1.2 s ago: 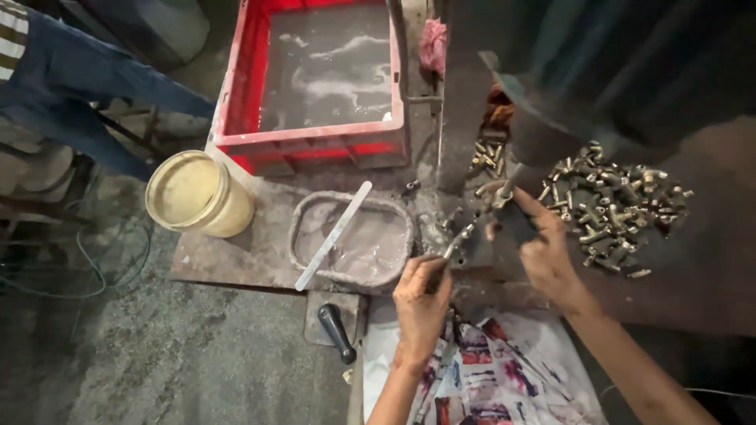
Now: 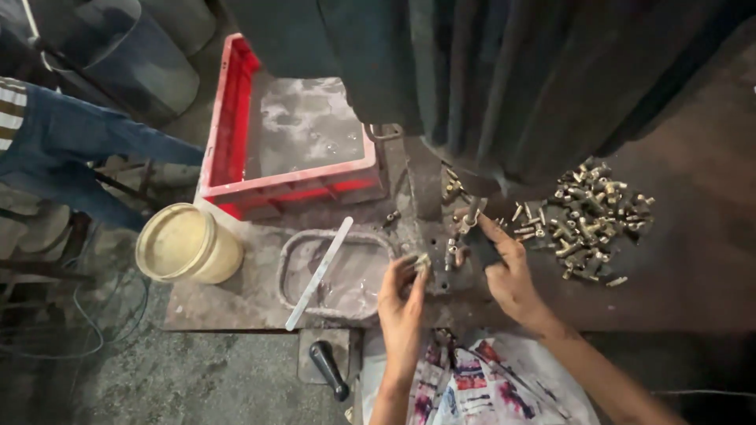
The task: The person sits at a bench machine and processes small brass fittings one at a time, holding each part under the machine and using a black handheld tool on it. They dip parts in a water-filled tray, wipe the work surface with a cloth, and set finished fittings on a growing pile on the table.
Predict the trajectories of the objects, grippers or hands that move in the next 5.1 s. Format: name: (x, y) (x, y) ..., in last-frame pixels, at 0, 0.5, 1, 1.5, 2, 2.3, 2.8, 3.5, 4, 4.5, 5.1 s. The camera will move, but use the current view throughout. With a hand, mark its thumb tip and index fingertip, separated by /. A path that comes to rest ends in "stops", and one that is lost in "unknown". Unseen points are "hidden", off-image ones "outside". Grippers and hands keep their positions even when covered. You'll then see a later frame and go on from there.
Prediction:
black handheld tool with metal head: (480, 243) (480, 240) (482, 295) (473, 264) (484, 249) (497, 254) (492, 233) (488, 223) (495, 228) (480, 239) (486, 250)
small brass fitting: (421, 262) (422, 244) hidden hidden hidden hidden hidden hidden hidden hidden hidden
small brass fitting: hidden hidden hidden hidden hidden hidden (510, 290) (454, 262) (445, 281) (436, 303) (436, 296)
left hand: (425, 274)/(417, 259) (426, 255)/(408, 230) (460, 291)/(457, 275) (423, 283)/(417, 261) (448, 247)/(445, 224) (540, 265)/(540, 251) (509, 299)/(503, 283) (451, 297)/(456, 261) (515, 255)/(516, 255) (426, 317)/(433, 298) (371, 304)/(375, 293)
right hand: (485, 260)/(459, 216) (475, 240)/(459, 214) (507, 304)/(473, 274) (493, 268)/(462, 248) (498, 264)/(483, 223) (497, 267)/(495, 245) (485, 238)/(477, 241) (484, 230)/(464, 214) (494, 233)/(472, 213) (493, 258)/(479, 219) (484, 250)/(463, 227)

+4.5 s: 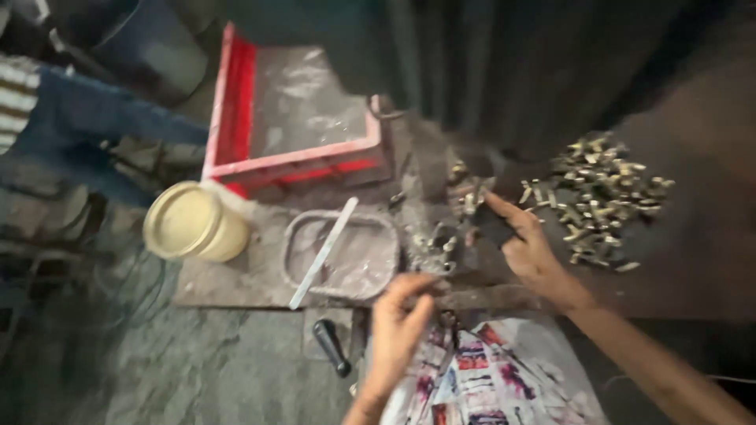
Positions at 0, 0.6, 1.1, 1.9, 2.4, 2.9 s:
black handheld tool with metal head: (491, 223) (497, 234) (496, 228) (494, 230) (497, 231) (497, 269)
small brass fitting: (442, 286) (442, 279) (442, 273) (434, 271) (429, 270) hidden
left hand: (431, 299)/(439, 281) (377, 284)/(381, 273) (437, 290)/(433, 279) (438, 250)/(436, 236) (436, 283)/(424, 258) (435, 255)/(447, 227)
right hand: (505, 243)/(493, 202) (495, 234)/(474, 209) (500, 242)/(473, 203) (500, 240)/(478, 202) (498, 237)/(479, 203) (493, 257)/(481, 233)

